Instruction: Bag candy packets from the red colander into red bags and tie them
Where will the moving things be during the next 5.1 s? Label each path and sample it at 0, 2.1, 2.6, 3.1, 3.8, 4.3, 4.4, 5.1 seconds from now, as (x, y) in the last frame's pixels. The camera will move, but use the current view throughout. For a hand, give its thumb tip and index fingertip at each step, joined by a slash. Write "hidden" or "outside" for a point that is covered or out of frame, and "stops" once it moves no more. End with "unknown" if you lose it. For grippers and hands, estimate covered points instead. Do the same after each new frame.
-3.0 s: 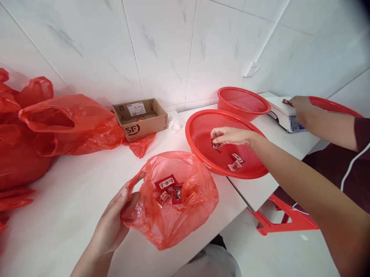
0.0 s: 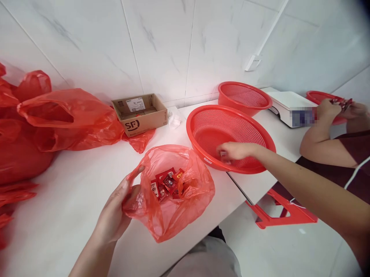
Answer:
red plastic bag: (171, 191) (178, 184) (183, 198) (154, 218) (137, 202) (151, 190) (156, 194) (152, 166)
right hand: (218, 158)/(220, 157) (236, 133)/(230, 130) (244, 117)/(229, 119) (199, 114)/(186, 115) (156, 177)/(131, 172) (143, 155)/(128, 151) (140, 162)/(125, 159) (168, 140)/(166, 144)

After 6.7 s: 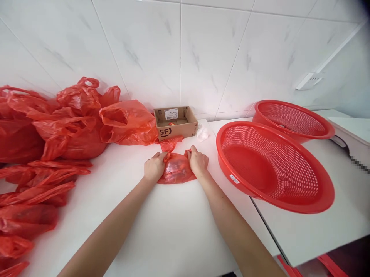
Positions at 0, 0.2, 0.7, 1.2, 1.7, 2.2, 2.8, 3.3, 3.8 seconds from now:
red plastic bag: (176, 168) (177, 169) (174, 170) (171, 173) (173, 182) (95, 180) (92, 173) stops
red plastic bag stuffed with bags: (129, 123) (129, 123) (129, 123) (129, 123) (129, 123) (129, 123) (129, 123) (137, 129) (136, 142)
left hand: (162, 161)/(167, 155) (162, 161)/(167, 156) (153, 159)/(153, 169) (132, 165)/(137, 163) (171, 170)/(169, 168) (92, 158)/(100, 152) (105, 168)/(111, 165) (150, 129)/(148, 125) (131, 141)/(141, 136)

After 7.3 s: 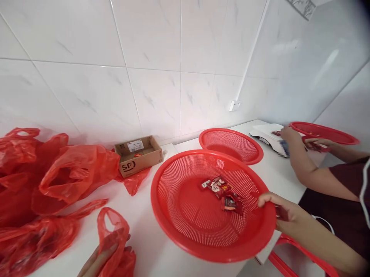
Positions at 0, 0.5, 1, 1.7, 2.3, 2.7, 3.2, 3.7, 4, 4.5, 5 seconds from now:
red plastic bag: hidden (133, 247) (106, 235) (124, 220) (144, 217) (155, 236) (157, 243) (154, 240) (159, 231) (156, 234) (154, 272)
red colander: (213, 204) (219, 171) (219, 171) (219, 171) (219, 171) (219, 171) (219, 171) (219, 171) (219, 171) (219, 171) (215, 175)
right hand: (261, 219)/(258, 209) (210, 220)/(206, 200) (144, 199)/(146, 196) (163, 190)/(165, 190) (173, 213)/(174, 210) (176, 239)/(160, 229) (183, 249)/(170, 233) (190, 264)/(186, 268) (172, 220)/(167, 218) (183, 238)/(173, 207) (203, 208)/(203, 201)

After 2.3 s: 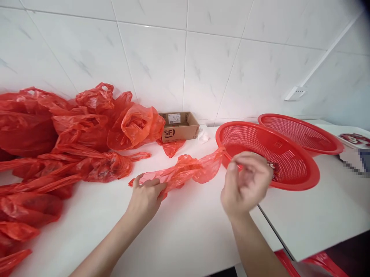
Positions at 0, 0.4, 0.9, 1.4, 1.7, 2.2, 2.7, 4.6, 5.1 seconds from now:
red plastic bag: (180, 172) (189, 189) (194, 192) (189, 192) (193, 186) (189, 189) (190, 211) (193, 218) (192, 223)
red colander: (267, 155) (267, 155) (267, 155) (267, 155) (267, 155) (267, 155) (259, 157) (253, 164) (253, 164)
small dark and gold candy packets: hidden hidden hidden hidden hidden hidden hidden (248, 163) (191, 195)
left hand: (158, 189)/(160, 197) (158, 198)/(166, 206) (179, 192)/(180, 193) (154, 166)/(167, 166) (166, 181)/(179, 184) (159, 181)/(172, 170) (168, 194)/(178, 176) (169, 194)/(180, 172) (172, 197)/(184, 175)
right hand: (226, 166)/(231, 161) (206, 199)/(191, 187) (213, 207)/(202, 192) (220, 220)/(216, 221) (206, 183)/(200, 181) (214, 200)/(205, 174) (242, 181)/(240, 177) (242, 162)/(245, 163) (185, 189)/(185, 196)

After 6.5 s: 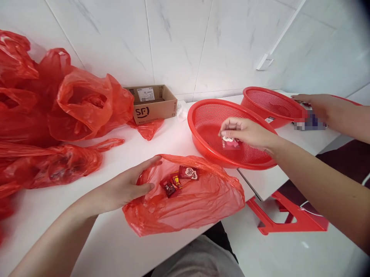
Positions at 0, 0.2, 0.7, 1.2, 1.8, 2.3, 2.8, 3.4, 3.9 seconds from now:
red plastic bag: (184, 196) (183, 198) (183, 199) (182, 198) (183, 197) (182, 197) (178, 199) (178, 203) (181, 203)
red colander: (234, 134) (234, 134) (234, 134) (234, 134) (234, 134) (234, 134) (237, 136) (232, 114) (237, 116)
red candy packet with white flower label: (231, 142) (197, 174) (178, 200) stops
red candy packet with white label: (236, 136) (236, 136) (223, 131) (216, 129) (163, 196) stops
red and black candy packet: hidden hidden hidden (211, 145) (209, 146) (201, 142) (161, 213) stops
left hand: (155, 181)/(160, 157) (159, 182)/(164, 156) (158, 183)/(162, 155) (157, 180)/(161, 154) (159, 180)/(162, 152) (158, 180)/(161, 153) (162, 178)/(165, 151) (154, 186)/(161, 161) unknown
right hand: (221, 135)/(223, 134) (193, 155)/(189, 154) (225, 142)/(225, 128) (219, 134)/(216, 132) (210, 154)/(204, 151) (204, 142)/(196, 136) (230, 191)/(215, 176) (225, 138)/(218, 127) (235, 206)/(222, 175)

